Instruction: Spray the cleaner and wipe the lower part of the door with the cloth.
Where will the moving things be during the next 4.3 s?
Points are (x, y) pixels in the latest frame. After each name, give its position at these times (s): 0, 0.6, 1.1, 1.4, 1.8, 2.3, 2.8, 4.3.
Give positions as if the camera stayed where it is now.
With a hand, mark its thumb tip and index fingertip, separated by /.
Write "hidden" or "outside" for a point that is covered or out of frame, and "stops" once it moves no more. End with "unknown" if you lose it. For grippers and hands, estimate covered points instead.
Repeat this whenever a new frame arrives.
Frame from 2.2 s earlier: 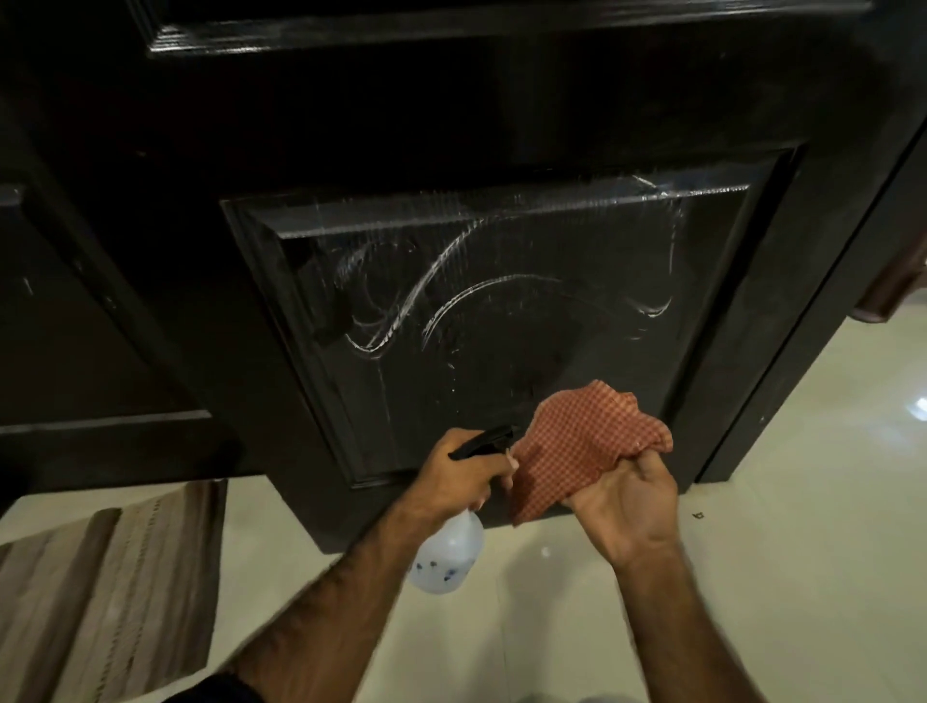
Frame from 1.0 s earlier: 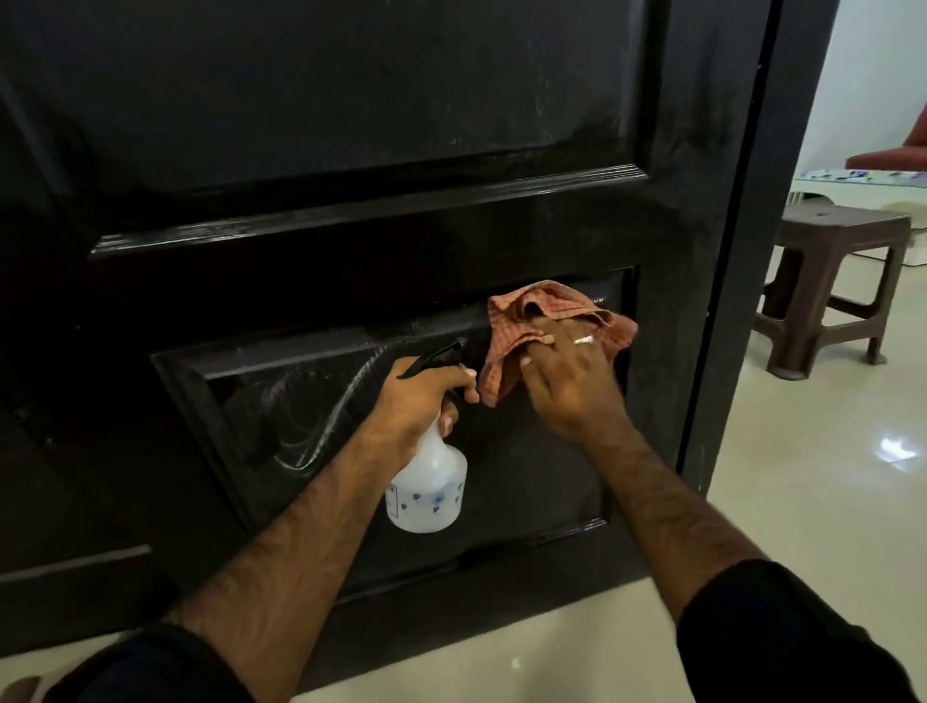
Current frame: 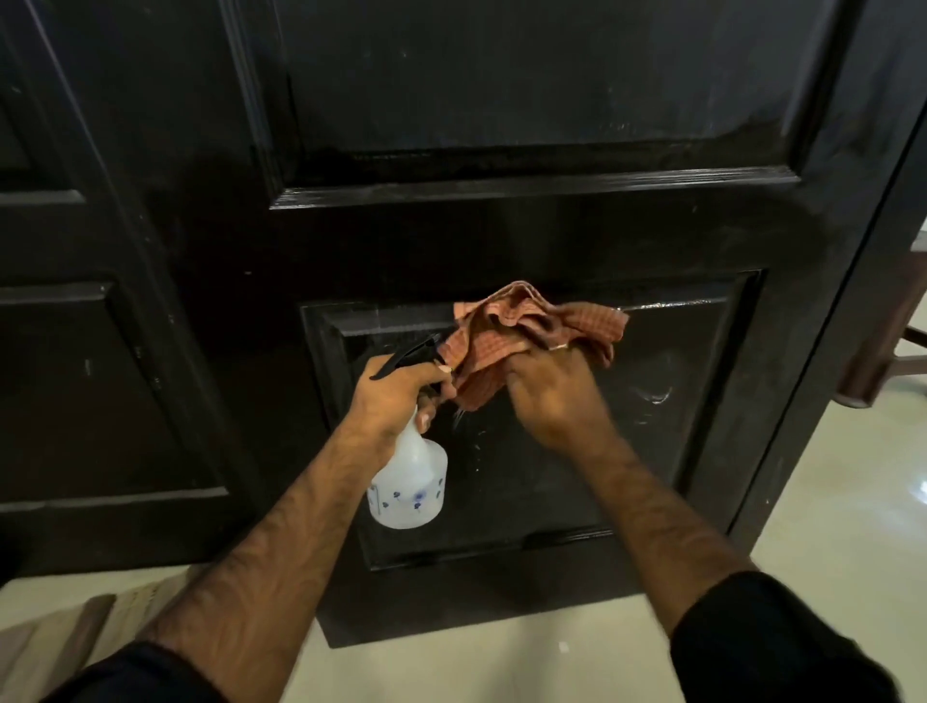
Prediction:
white spray bottle with black trigger: (408, 461) (320, 465) (283, 479) (267, 482) (264, 489) (243, 494) (216, 496) (266, 599)
red checkered cloth: (521, 333) (484, 334) (403, 336) (407, 339) (402, 336) (346, 326) (326, 343) (351, 331)
left hand: (439, 372)/(445, 386) (351, 369)/(358, 373) (312, 379)/(319, 384) (303, 382)/(309, 390) (282, 392)/(274, 385) (261, 398)/(262, 392) (231, 399)/(241, 395) (291, 512)/(297, 513)
right hand: (535, 364)/(527, 350) (475, 375)/(466, 366) (412, 385)/(381, 351) (450, 379)/(409, 346) (401, 380)/(369, 348) (346, 375)/(329, 345) (327, 422)/(306, 391) (341, 376)/(343, 364)

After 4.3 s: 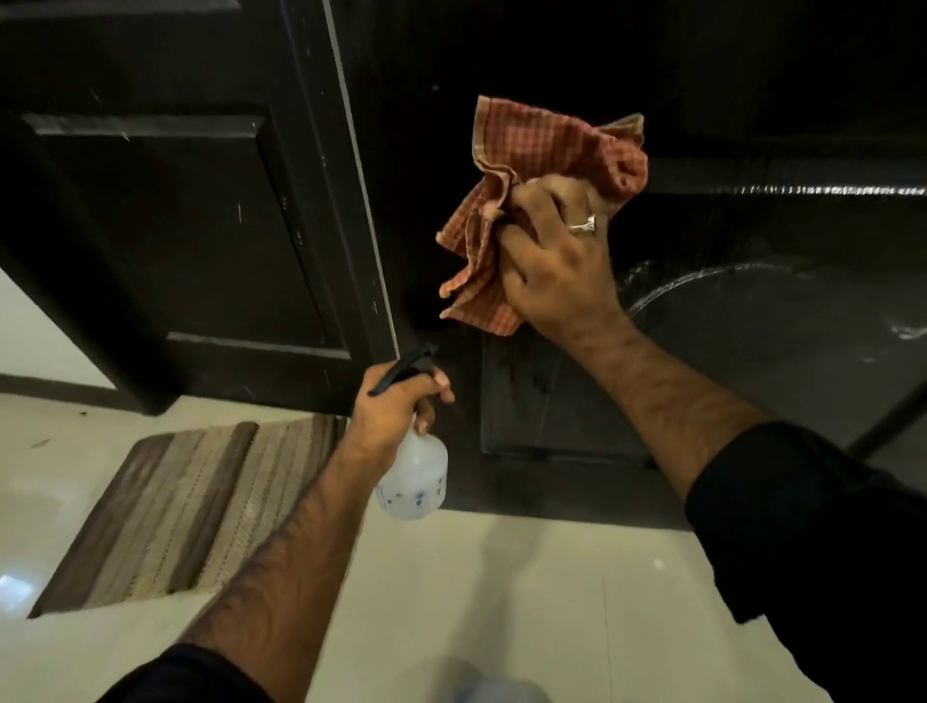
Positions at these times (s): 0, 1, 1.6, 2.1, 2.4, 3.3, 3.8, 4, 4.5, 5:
white spray bottle with black trigger: (411, 458) (431, 502) (483, 526) (542, 610) (574, 611) (563, 535) (551, 534) (538, 534) (497, 518) (485, 493)
red checkered cloth: (533, 186) (506, 453) (637, 475) (626, 563) (636, 550) (621, 469) (605, 473) (621, 484) (533, 465) (527, 466)
left hand: (437, 382)/(443, 384) (454, 442)/(458, 441) (509, 474)/(508, 476) (600, 560)/(595, 567) (613, 555)/(614, 556) (553, 491)/(563, 485) (542, 481)/(549, 475) (528, 479)/(532, 474) (471, 461)/(472, 455) (494, 478)/(497, 489)
right hand: (513, 241)/(515, 227) (491, 483)/(484, 450) (638, 488)/(632, 460) (645, 539)/(627, 528) (662, 541)/(646, 521) (627, 493)/(634, 469) (596, 485)/(614, 460) (639, 486)/(645, 479) (544, 464)/(546, 459) (542, 464)/(537, 459)

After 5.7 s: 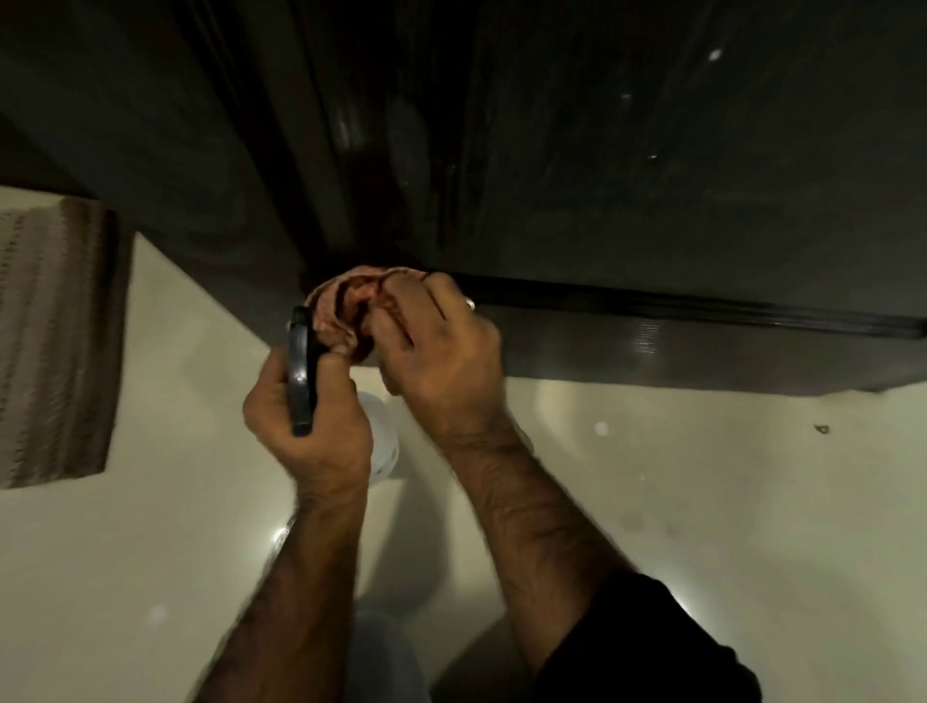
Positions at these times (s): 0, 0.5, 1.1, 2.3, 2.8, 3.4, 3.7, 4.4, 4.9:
white spray bottle with black trigger: (377, 432) (601, 477) (663, 461) (778, 415) outside outside hidden hidden outside
red checkered cloth: (356, 302) (788, 367) (757, 332) outside outside outside hidden hidden outside
left hand: (341, 350)/(347, 358) (642, 374)/(638, 386) (709, 359)/(731, 366) outside/(894, 210) outside unknown
right hand: (405, 298)/(403, 291) (817, 370)/(826, 365) (770, 339)/(779, 328) outside outside outside unknown

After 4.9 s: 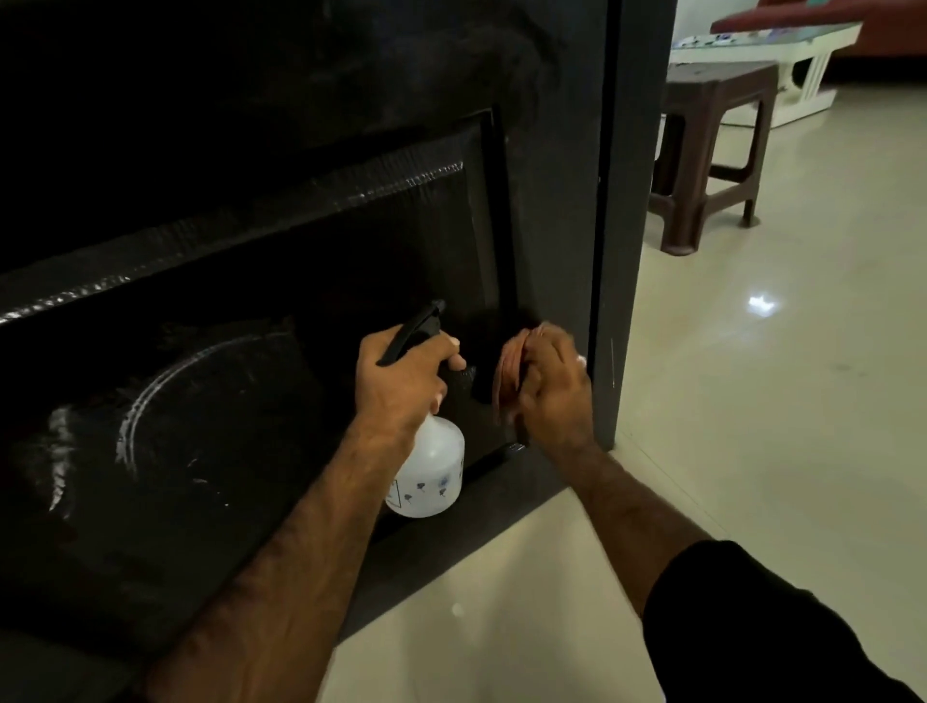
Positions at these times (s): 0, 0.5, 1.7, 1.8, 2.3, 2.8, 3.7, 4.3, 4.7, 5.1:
white spray bottle with black trigger: (427, 452) (414, 512) (135, 698) (115, 695) outside outside outside outside outside (197, 699)
red checkered cloth: (514, 368) (523, 412) (311, 532) (159, 449) (156, 526) (181, 560) (218, 618) (319, 540) (234, 502) (455, 431)
left hand: (446, 340)/(447, 344) (424, 415)/(427, 423) (128, 578)/(136, 577) (114, 578)/(119, 580) (51, 642)/(60, 649) outside (32, 686)/(38, 684) (48, 681)/(48, 687) (139, 614)/(134, 620) (206, 601)/(203, 603)
right hand: (526, 364)/(519, 342) (528, 395)/(526, 382) (322, 531)/(274, 539) (174, 456)/(131, 446) (167, 520)/(125, 502) (242, 560)/(156, 593) (261, 605)/(206, 617) (344, 561)/(317, 561) (261, 571)/(226, 545) (400, 481)/(423, 455)

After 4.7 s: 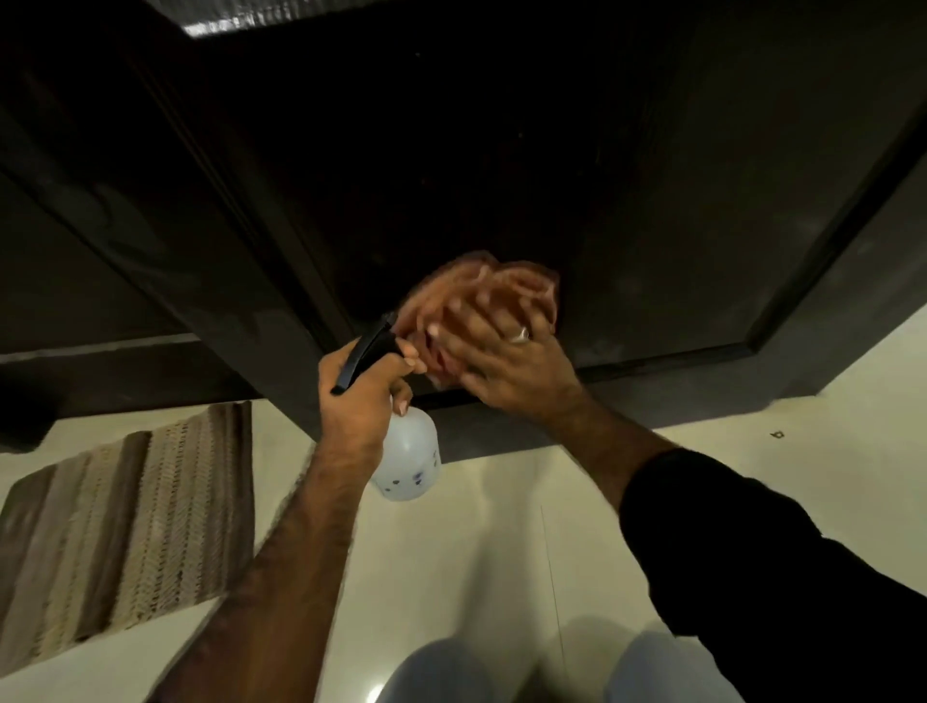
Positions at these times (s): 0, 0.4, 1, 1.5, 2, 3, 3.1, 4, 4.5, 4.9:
white spray bottle with black trigger: (406, 438) (451, 446) (591, 381) (689, 285) (778, 391) hidden hidden hidden hidden hidden
red checkered cloth: (475, 302) (702, 308) (697, 345) (879, 250) outside hidden hidden hidden hidden hidden
left hand: (410, 363)/(420, 364) (457, 375)/(468, 374) (635, 320)/(639, 327) (780, 206)/(782, 218) outside unknown
right hand: (480, 371)/(464, 336) (618, 340)/(647, 323) (731, 329)/(713, 315) outside/(895, 208) outside unknown

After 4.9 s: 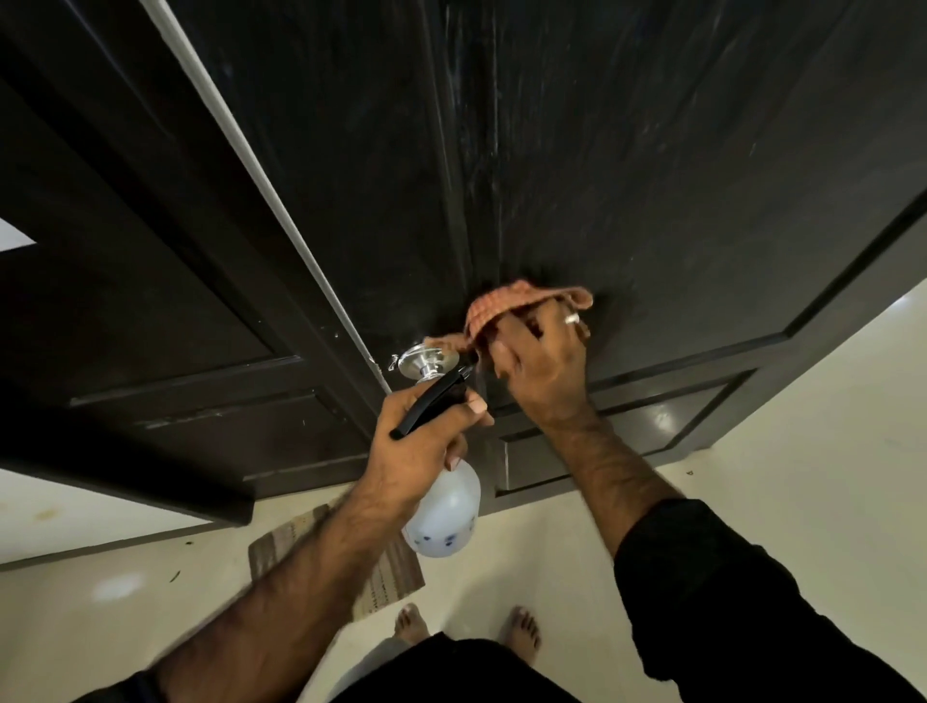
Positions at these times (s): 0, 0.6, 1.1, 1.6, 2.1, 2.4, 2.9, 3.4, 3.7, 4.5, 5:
white spray bottle with black trigger: (442, 493) (372, 371) (366, 268) (424, 276) (312, 324) (265, 327) (316, 496) (270, 528) (272, 487) (255, 475) (266, 478)
red checkered cloth: (513, 309) (537, 29) outside (630, 21) (480, 24) outside (501, 428) (467, 468) (465, 436) (418, 385) (434, 432)
left hand: (472, 405)/(476, 409) (377, 237)/(390, 246) (380, 47)/(398, 85) (456, 79)/(465, 107) (307, 166)/(320, 169) (258, 184)/(267, 179) (381, 420)/(381, 426) (366, 470)/(351, 478) (354, 423)/(338, 431) (323, 403)/(312, 387) (336, 408)/(329, 388)
right hand: (502, 336)/(502, 314) (464, 109)/(500, 22) outside (538, 148)/(547, 63) (440, 125)/(451, 3) outside (522, 434)/(505, 409) (485, 473)/(471, 464) (450, 424)/(453, 414) (411, 403)/(427, 375) (466, 377)/(446, 381)

